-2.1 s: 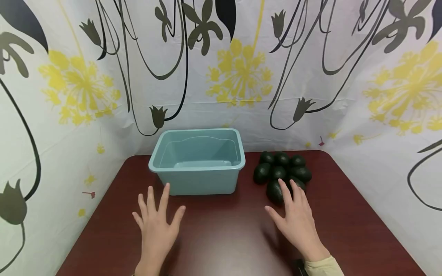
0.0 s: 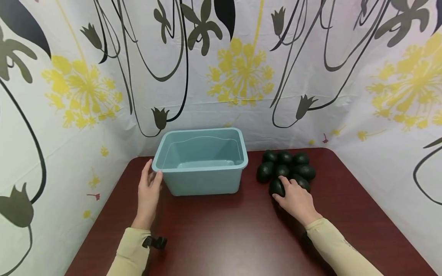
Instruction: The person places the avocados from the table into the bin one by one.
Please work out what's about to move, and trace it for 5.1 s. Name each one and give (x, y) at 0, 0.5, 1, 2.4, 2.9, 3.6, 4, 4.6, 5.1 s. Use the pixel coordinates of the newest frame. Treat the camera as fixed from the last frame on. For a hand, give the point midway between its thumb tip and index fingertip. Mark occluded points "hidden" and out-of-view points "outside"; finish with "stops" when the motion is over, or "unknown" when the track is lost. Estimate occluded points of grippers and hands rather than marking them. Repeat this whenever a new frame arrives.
dark green avocado: (280, 189) (280, 190) (280, 189) (280, 178) (279, 175) (273, 162) (266, 157) (254, 150) (241, 148)
right hand: (281, 186) (284, 188) (285, 186) (282, 178) (281, 173) (277, 163) (269, 155) (256, 149) (244, 147)

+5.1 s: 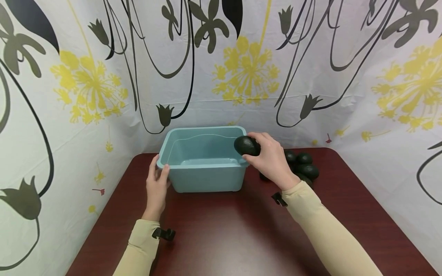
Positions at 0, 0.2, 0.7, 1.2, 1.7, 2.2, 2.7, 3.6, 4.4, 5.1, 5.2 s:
dark green avocado: (247, 146) (241, 146) (231, 142) (222, 138) (215, 145) (215, 147) (202, 159) stops
right hand: (249, 146) (243, 145) (232, 141) (223, 138) (217, 146) (217, 147) (218, 146) (234, 143) (263, 141) (283, 148) (284, 151)

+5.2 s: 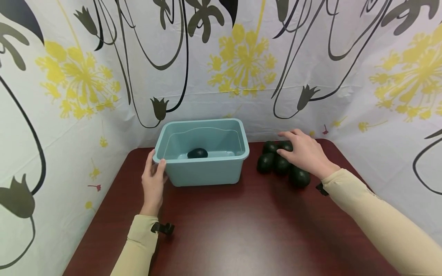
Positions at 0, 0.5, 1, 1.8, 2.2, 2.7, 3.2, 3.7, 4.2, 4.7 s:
dark green avocado: (299, 177) (299, 177) (299, 177) (298, 175) (298, 174) (299, 173) (299, 174) (299, 171) (300, 167) (297, 166)
right hand: (282, 144) (291, 157) (295, 167) (300, 173) (301, 176) (302, 175) (304, 175) (304, 172) (304, 169) (301, 167)

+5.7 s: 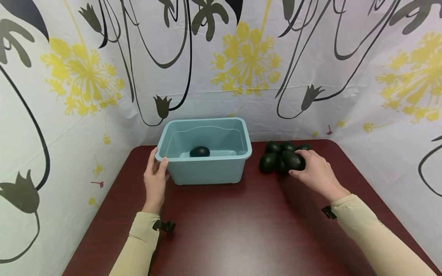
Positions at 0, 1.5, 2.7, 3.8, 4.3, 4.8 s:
dark green avocado: (294, 161) (283, 152) (264, 132) (234, 117) (221, 120) (220, 126)
right hand: (297, 162) (285, 153) (267, 132) (236, 118) (223, 122) (222, 128)

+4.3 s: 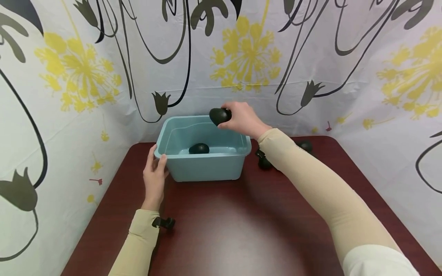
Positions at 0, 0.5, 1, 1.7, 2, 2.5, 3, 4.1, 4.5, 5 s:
dark green avocado: (220, 117) (220, 123) (218, 129) hidden hidden hidden hidden hidden hidden hidden
right hand: (222, 119) (222, 125) (220, 131) (223, 123) (230, 121) (248, 123) (263, 131) (285, 153) (285, 157) (285, 161)

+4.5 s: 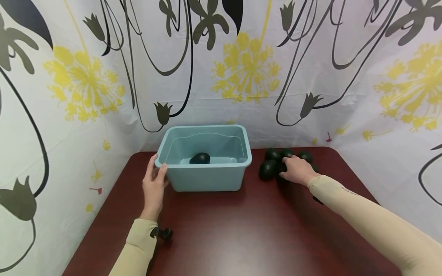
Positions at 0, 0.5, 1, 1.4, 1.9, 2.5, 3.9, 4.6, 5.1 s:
dark green avocado: (285, 170) (284, 171) (285, 172) (285, 171) (287, 171) (289, 165) (282, 154) (270, 140) (261, 129)
right hand: (285, 167) (285, 170) (286, 175) (286, 173) (289, 172) (292, 164) (286, 152) (272, 138) (264, 128)

